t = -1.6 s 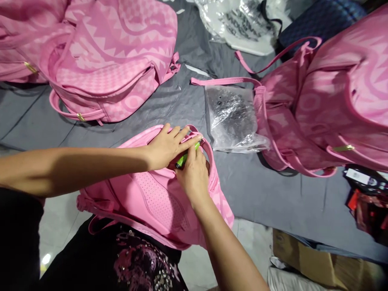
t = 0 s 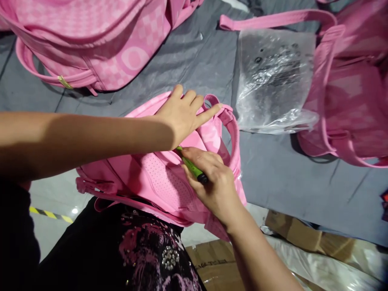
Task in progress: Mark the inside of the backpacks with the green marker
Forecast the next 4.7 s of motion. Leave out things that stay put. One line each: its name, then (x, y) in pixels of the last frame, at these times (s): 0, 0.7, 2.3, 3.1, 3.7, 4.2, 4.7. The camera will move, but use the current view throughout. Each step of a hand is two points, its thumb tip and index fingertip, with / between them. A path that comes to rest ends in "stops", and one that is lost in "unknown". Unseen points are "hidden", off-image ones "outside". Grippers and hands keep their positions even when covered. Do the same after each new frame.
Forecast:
green marker: (192, 166) (190, 167) hidden (189, 167) (176, 155) (173, 154) (172, 151)
pink patterned backpack: (164, 170) (159, 169) (157, 181) (174, 193) (165, 183) stops
left hand: (188, 139)/(225, 106) (189, 139)/(223, 107) (157, 143)/(202, 95) (154, 129)/(194, 96) (149, 129)/(192, 97) stops

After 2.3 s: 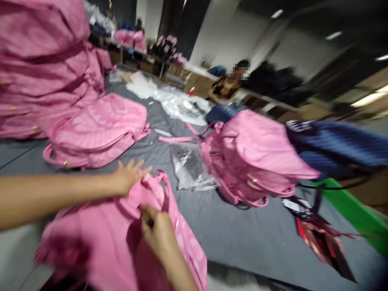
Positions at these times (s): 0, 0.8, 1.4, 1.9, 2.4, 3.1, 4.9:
green marker: hidden (145, 214) (136, 204) (134, 204) (134, 202) (132, 203) hidden
pink patterned backpack: (121, 238) (135, 247) (128, 234) (124, 233) (126, 235) (116, 227) (128, 195)
left hand: (124, 199)/(151, 169) (123, 189)/(148, 169) (120, 189)/(148, 170) (120, 190)/(148, 169) (119, 191)/(147, 170) (121, 187)/(146, 169) (125, 195)/(148, 167)

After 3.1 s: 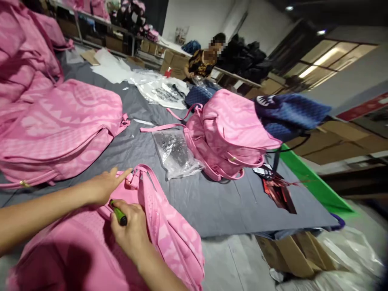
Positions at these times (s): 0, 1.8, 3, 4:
green marker: (119, 213) hidden (162, 276) (117, 202)
pink patterned backpack: (106, 242) (115, 203) outside (111, 244)
left hand: (104, 198)/(130, 171) (110, 205)/(132, 167) (117, 255)/(134, 262) (93, 208)/(89, 185)

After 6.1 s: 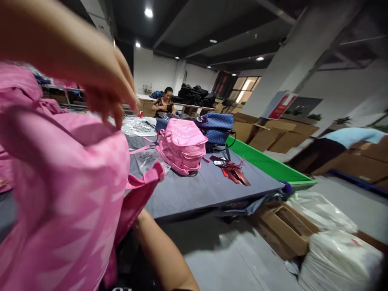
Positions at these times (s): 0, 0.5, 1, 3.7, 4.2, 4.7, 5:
green marker: hidden (123, 210) (112, 200) hidden (140, 180) (123, 188) (127, 201)
pink patterned backpack: hidden (65, 209) (34, 237) (184, 125) stops
pink patterned backpack: (76, 155) (76, 155) (76, 155) (94, 150) (91, 173) (87, 212) (85, 211)

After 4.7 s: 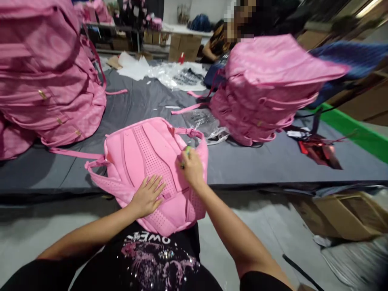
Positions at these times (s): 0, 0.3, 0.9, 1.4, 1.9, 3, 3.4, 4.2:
green marker: (186, 156) (191, 169) (189, 170) (189, 171) (188, 169) (184, 176) (184, 174) (194, 158)
pink patterned backpack: (155, 174) (153, 173) (159, 176) (162, 176) (158, 176) (155, 183) (153, 180) (134, 160)
left hand: (161, 201)/(165, 186) (160, 194)/(163, 188) (160, 149)/(158, 150) (131, 140)/(130, 141) unknown
right hand: (176, 162)/(176, 156) (184, 172)/(185, 164) (184, 176)/(183, 167) (184, 176)/(183, 166) (185, 176)/(183, 167) (181, 180)/(179, 172) (181, 179)/(179, 171) (181, 155)/(186, 158)

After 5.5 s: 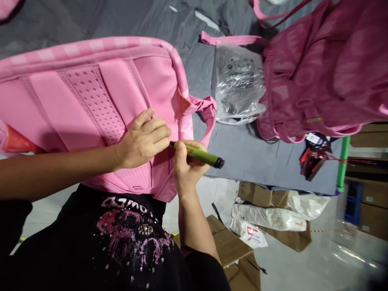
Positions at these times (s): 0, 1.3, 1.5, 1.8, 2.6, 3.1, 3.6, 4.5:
green marker: (199, 154) (204, 153) (203, 153) (200, 153) (205, 150) (206, 152) (205, 156) (186, 249)
pink patterned backpack: (100, 113) (101, 114) (103, 114) (103, 112) (104, 110) (102, 115) (103, 111) (128, 238)
left hand: (164, 141)/(166, 144) (162, 141)/(165, 144) (163, 141)/(165, 145) (163, 140)/(163, 144) (164, 141)/(164, 145) (163, 142)/(164, 142) (166, 142)/(165, 138) (148, 213)/(133, 202)
right hand: (183, 140)/(184, 142) (185, 140)/(186, 143) (184, 139)/(184, 143) (183, 139)/(184, 143) (184, 138)/(185, 141) (183, 139)/(185, 141) (185, 140)/(187, 142) (175, 219)/(179, 240)

